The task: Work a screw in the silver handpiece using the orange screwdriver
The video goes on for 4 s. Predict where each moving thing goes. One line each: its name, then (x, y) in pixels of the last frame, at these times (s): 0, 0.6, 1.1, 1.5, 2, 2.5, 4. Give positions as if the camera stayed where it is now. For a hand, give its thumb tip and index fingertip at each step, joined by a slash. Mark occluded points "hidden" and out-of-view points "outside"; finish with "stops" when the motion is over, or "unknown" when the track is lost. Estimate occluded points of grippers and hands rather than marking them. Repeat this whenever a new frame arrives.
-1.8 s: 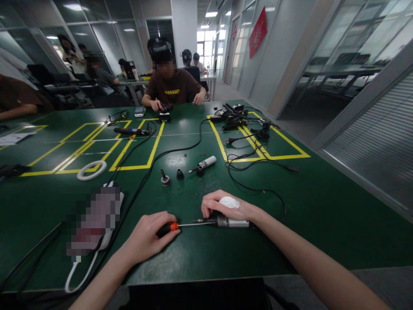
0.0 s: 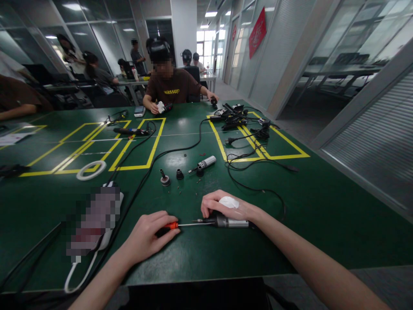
right hand: (198, 203)/(209, 220) (198, 203)/(209, 220) (198, 203)/(209, 220) (198, 203)/(209, 220) (200, 200)/(208, 218) (204, 193)/(209, 211) (209, 187)/(213, 207)

